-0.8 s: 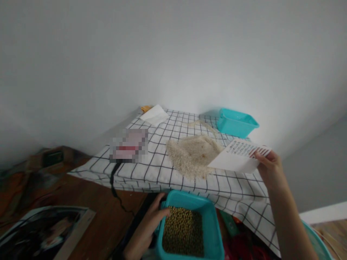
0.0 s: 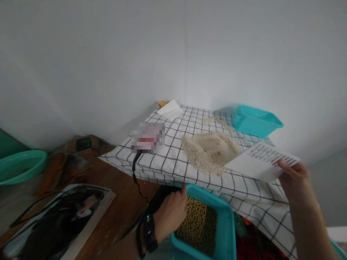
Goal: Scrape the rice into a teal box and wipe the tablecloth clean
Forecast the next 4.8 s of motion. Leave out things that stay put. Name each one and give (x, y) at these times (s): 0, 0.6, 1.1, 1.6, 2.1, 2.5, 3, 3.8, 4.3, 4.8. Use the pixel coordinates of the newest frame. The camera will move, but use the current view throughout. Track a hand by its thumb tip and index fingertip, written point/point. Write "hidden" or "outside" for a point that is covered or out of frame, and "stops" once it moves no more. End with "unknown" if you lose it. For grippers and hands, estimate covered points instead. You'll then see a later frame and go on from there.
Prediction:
white slotted plastic scraper: (261, 162) (260, 164) (256, 169) (259, 169) (258, 169) (259, 174) (263, 168) (264, 160) (271, 175) (269, 173)
teal box of beans: (202, 225) (202, 226) (201, 217) (202, 214) (204, 213) (204, 213) (204, 212) (203, 213) (208, 216) (209, 215)
left hand: (182, 203)/(186, 185) (184, 204)/(189, 188) (182, 196)/(181, 183) (181, 196)/(182, 183) (183, 196)/(186, 182) (182, 195)/(184, 181) (182, 195)/(183, 182) (182, 193)/(184, 179) (186, 194)/(187, 181) (187, 193)/(188, 181)
right hand: (278, 160)/(277, 157) (277, 164)/(276, 160) (273, 167)/(273, 166) (277, 167)/(278, 165) (275, 168)/(276, 166) (277, 171)/(277, 169) (280, 167)/(282, 165) (282, 160)/(283, 160) (291, 174)/(292, 173) (286, 172)/(287, 171)

